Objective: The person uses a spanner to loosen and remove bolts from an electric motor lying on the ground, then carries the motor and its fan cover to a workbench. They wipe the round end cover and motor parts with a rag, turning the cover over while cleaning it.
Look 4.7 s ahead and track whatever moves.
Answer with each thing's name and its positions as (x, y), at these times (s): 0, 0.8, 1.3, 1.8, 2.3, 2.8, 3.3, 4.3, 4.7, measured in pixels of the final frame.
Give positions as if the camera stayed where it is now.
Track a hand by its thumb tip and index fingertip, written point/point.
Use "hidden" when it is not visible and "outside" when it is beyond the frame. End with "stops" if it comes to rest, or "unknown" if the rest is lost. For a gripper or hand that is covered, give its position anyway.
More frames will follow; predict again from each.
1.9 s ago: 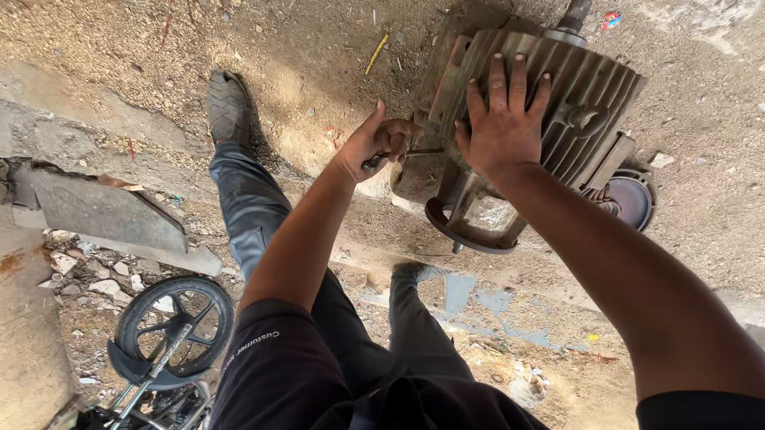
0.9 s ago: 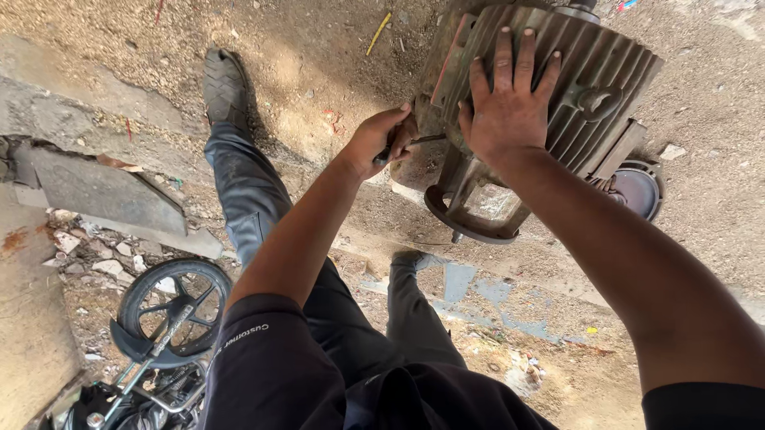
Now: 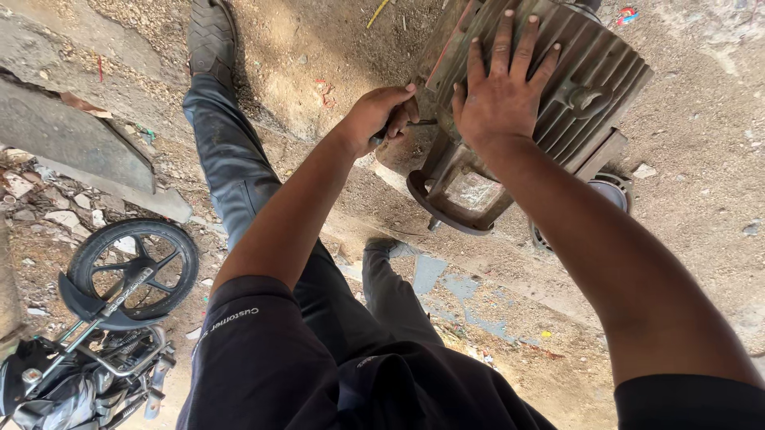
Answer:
steel ring spanner: (393, 129) (397, 132) (417, 136) (441, 152) (442, 150) (414, 151) (415, 149) outside outside
left hand: (411, 86)/(411, 117) (413, 94)/(416, 120) (437, 95)/(447, 118) (459, 119)/(461, 133) (459, 131)/(456, 141) (433, 133)/(421, 145) (432, 131)/(421, 144) (500, 33)/(503, 6) (519, 25)/outside
right hand: (458, 88)/(480, 38) (457, 82)/(479, 32) (479, 91)/(503, 45) (509, 96)/(533, 56) (494, 97)/(518, 52) (466, 102)/(487, 56) (467, 103)/(487, 57) (431, 216)/(441, 200) (429, 179)/(408, 184)

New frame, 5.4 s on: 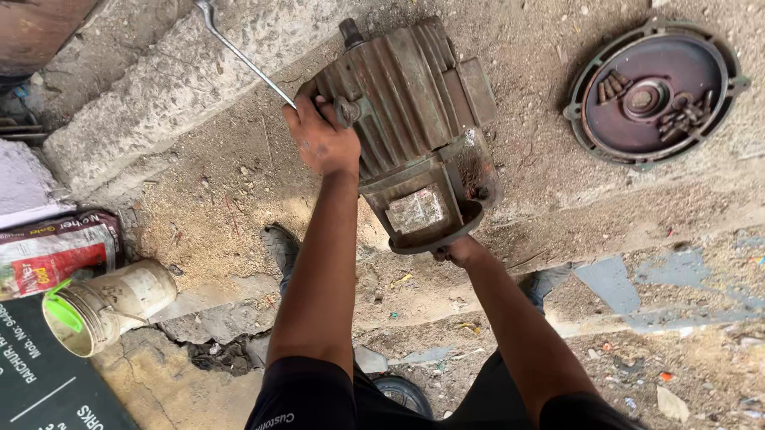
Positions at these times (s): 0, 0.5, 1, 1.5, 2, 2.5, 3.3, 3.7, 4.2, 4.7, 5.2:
steel ring spanner: (253, 68) (257, 67) (265, 74) (268, 78) (270, 78) (302, 151) (337, 229) (337, 229) (334, 221) (330, 216) (306, 106)
small metal shaft nut: (440, 254) (446, 252) (448, 259) (436, 252) (442, 262) (443, 254) (448, 249) (440, 253) (430, 258) (457, 249) (432, 256)
left hand: (317, 99)/(316, 92) (317, 97)/(314, 83) (320, 96)/(313, 89) (317, 95)/(312, 83) (319, 95)/(313, 83) (327, 94)/(318, 80) (365, 254)/(358, 234) (363, 253)/(357, 234) (360, 244)/(355, 227) (359, 242)/(351, 223) (364, 134)/(327, 104)
right hand: (412, 218)/(415, 229) (425, 211)/(415, 219) (428, 235)/(441, 226) (418, 236)/(439, 219) (417, 245)/(406, 234) (431, 243)/(435, 223) (435, 235)/(441, 217) (445, 225)/(459, 221) (436, 242)/(425, 240) (437, 233)/(456, 217) (424, 244)/(447, 220)

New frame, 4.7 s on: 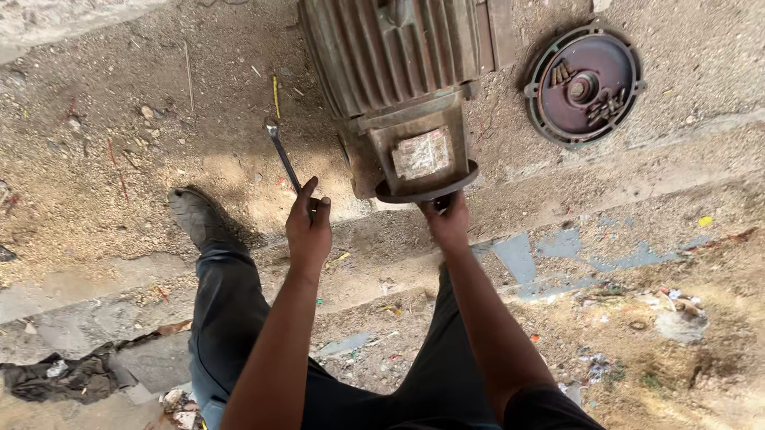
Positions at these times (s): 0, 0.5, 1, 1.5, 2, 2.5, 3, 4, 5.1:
steel ring spanner: (289, 168) outside outside outside outside (312, 30) (337, 41) (306, 124) (373, 61)
small metal shaft nut: (440, 205) (413, 211) (549, 245) (539, 229) (551, 203) hidden hidden hidden hidden
left hand: (325, 201)/(313, 179) (386, 52)/outside (333, 41)/outside (330, 51)/outside (358, 58)/outside (348, 76)/(343, 18) (361, 67)/(355, 20) (311, 117)/(305, 112) (371, 66)/(363, 23)
right hand: (415, 191)/(432, 176) (402, 202)/(428, 177) (537, 250)/(540, 241) (527, 227)/(530, 219) (538, 198)/(541, 192) (586, 121)/(625, 90) (575, 125)/(606, 90) (583, 123)/(590, 96) (588, 126)/(589, 107)

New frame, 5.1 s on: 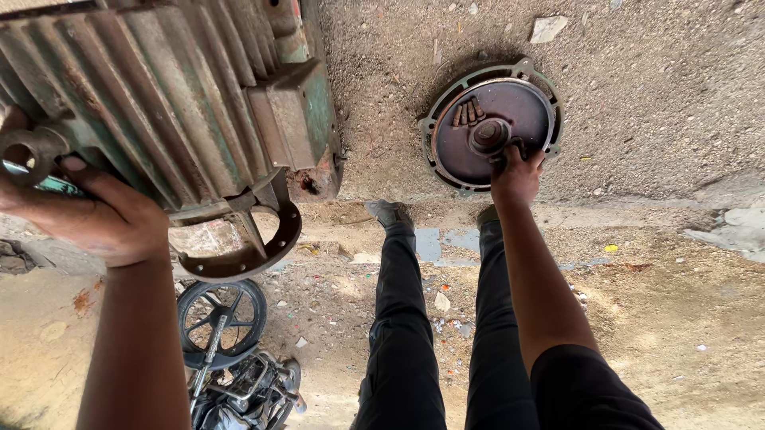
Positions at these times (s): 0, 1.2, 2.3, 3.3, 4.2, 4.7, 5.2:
pile of rusty nuts and bolts: (509, 155) (526, 9) hidden hidden outside stops
small round metal washer: hidden (518, 139) (518, 148) (487, 136) hidden hidden hidden
left hand: (67, 165)/outside (65, 164)/outside (69, 168)/(30, 169) (74, 163)/(32, 164) (79, 169)/outside (74, 172)/outside (78, 167)/outside
right hand: (496, 164)/(505, 143) (521, 3)/outside (510, 151)/(523, 131) (481, 133)/(487, 118) outside (447, 117)/(487, 91) (448, 107)/(475, 92)

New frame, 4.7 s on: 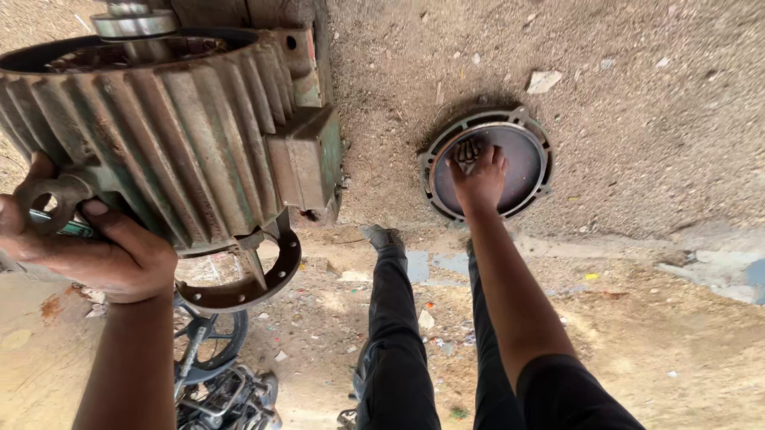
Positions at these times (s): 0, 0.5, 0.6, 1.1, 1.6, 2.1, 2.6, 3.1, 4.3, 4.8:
steel ring spanner: (62, 225) (63, 220) (59, 220) outside outside outside (61, 219) (63, 213) (218, 257) (400, 104)
round maroon motor end cover: (488, 167) (488, 167) (488, 167) (488, 167) (488, 167) (488, 167) (485, 168) (484, 166) (512, 269) (619, 333)
bunch of four long rusty bolts: (466, 152) (459, 146) (459, 147) (469, 152) (436, 24) outside stops
left hand: (87, 210)/(2, 206) (89, 202)/(3, 199) (89, 200)/(3, 195) (94, 204)/(19, 184) (95, 205)/(21, 190) (94, 208)/(14, 195) (87, 198)/(24, 199) (89, 194)/(29, 192) (285, 291)/(279, 289) (433, 216)/(411, 181)
right hand: (445, 154)/(484, 133) (446, 144)/(472, 132) (445, 146)/(470, 132) (460, 141)/(462, 133) (437, 5)/outside (529, 159)/(556, 142) (525, 178)/(559, 168) (524, 177)/(557, 160) (519, 322)/(540, 325) (620, 394)/(641, 397)

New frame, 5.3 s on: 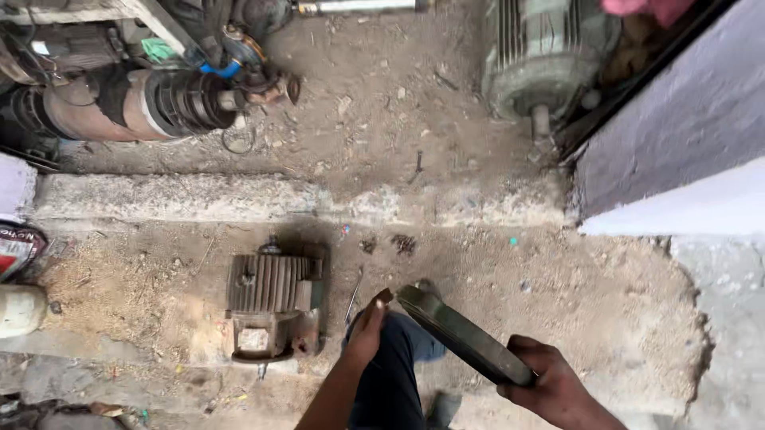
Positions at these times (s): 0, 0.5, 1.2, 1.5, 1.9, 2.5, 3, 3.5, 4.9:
round maroon motor end cover: (464, 336) (421, 220) (448, 20) outside outside outside outside outside outside
left hand: (379, 303)/(387, 295) (341, 211)/(367, 220) (382, 12)/(386, 56) outside outside outside outside outside outside
right hand: (505, 391)/(518, 379) (491, 217)/(488, 200) outside/(506, 10) outside outside outside outside outside outside

